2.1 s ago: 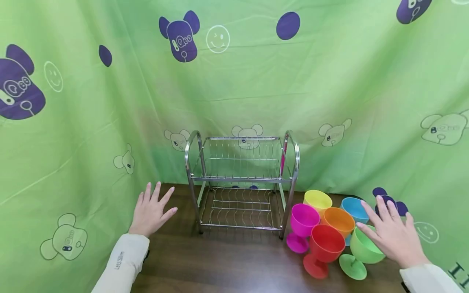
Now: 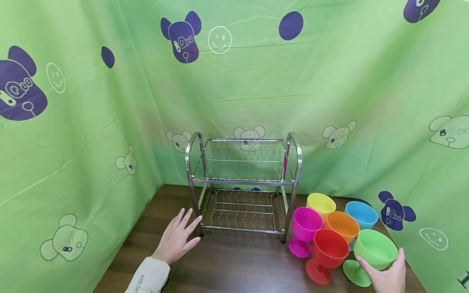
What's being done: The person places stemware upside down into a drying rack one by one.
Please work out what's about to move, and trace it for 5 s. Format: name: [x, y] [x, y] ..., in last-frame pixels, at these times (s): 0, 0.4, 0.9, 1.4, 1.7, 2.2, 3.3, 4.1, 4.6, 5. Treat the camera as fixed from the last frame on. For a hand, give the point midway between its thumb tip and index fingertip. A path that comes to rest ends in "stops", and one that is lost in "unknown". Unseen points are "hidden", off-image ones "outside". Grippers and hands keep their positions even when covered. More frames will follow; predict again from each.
green plastic goblet: [371, 256] [372, 255] [382, 256] [392, 250] [376, 243] [334, 236] [295, 233] [273, 232] [266, 234] [265, 230]
left hand: [214, 226] [219, 224] [225, 222] [231, 222] [236, 223] [249, 222] [263, 223] [271, 227] [270, 234] [266, 230]
right hand: [394, 252] [393, 253] [402, 252] [411, 247] [393, 241] [352, 241] [298, 233] [275, 232] [270, 238] [273, 235]

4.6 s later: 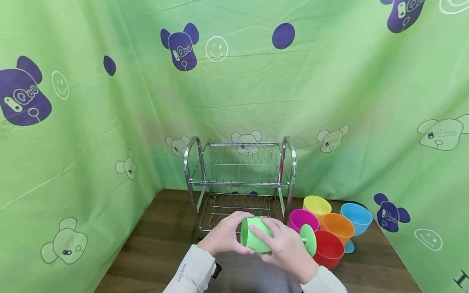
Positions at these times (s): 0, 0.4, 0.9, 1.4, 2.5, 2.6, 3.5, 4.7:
green plastic goblet: [262, 234] [262, 231] [261, 223] [264, 220] [275, 221] [275, 218] [279, 192] [269, 149]
left hand: [267, 234] [262, 231] [255, 227] [258, 226] [265, 225] [250, 211] [201, 194] [205, 195]
right hand: [267, 238] [269, 235] [285, 222] [295, 222] [294, 217] [296, 215] [295, 191] [282, 148]

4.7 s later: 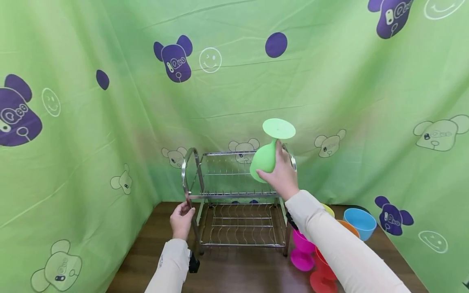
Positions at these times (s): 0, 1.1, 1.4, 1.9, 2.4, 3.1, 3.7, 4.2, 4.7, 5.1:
green plastic goblet: [267, 156] [264, 164] [264, 165] [266, 167] stops
left hand: [204, 206] [204, 207] [204, 206] [204, 207] [204, 208] [200, 208] [201, 214] [209, 226] [217, 232] [226, 240]
right hand: [280, 155] [275, 164] [276, 165] [279, 167] [280, 166] [274, 166] [279, 189] [305, 222] [337, 239] [354, 253]

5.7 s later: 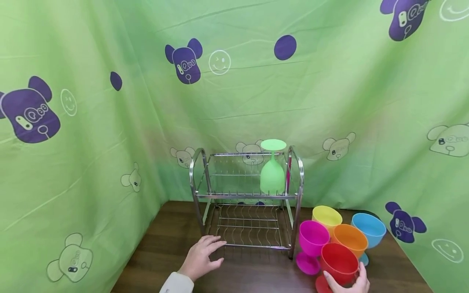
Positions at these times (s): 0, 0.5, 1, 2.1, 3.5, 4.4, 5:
red plastic goblet: [338, 267] [335, 265] hidden [326, 262] [289, 257] [293, 257] [291, 250]
left hand: [236, 251] [246, 256] [251, 260] [262, 259] [288, 255] [289, 261] [279, 254]

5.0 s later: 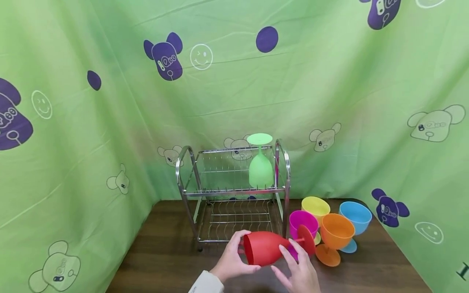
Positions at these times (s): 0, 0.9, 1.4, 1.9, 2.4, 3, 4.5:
red plastic goblet: [270, 247] [278, 244] [278, 244] [276, 234] [270, 218] [256, 186] [230, 163]
left hand: [269, 248] [271, 247] [273, 251] [266, 240] [214, 211] [198, 203] [202, 201]
right hand: [288, 256] [304, 241] [302, 238] [298, 228] [293, 213] [274, 182] [240, 161]

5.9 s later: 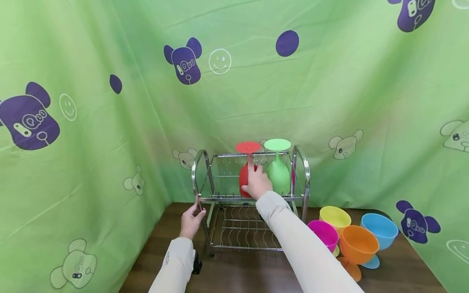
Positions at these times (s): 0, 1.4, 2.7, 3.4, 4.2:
left hand: [215, 205] [247, 252] [305, 284] [299, 291] [289, 284]
right hand: [257, 169] [269, 246] [396, 257] [374, 242] [377, 245]

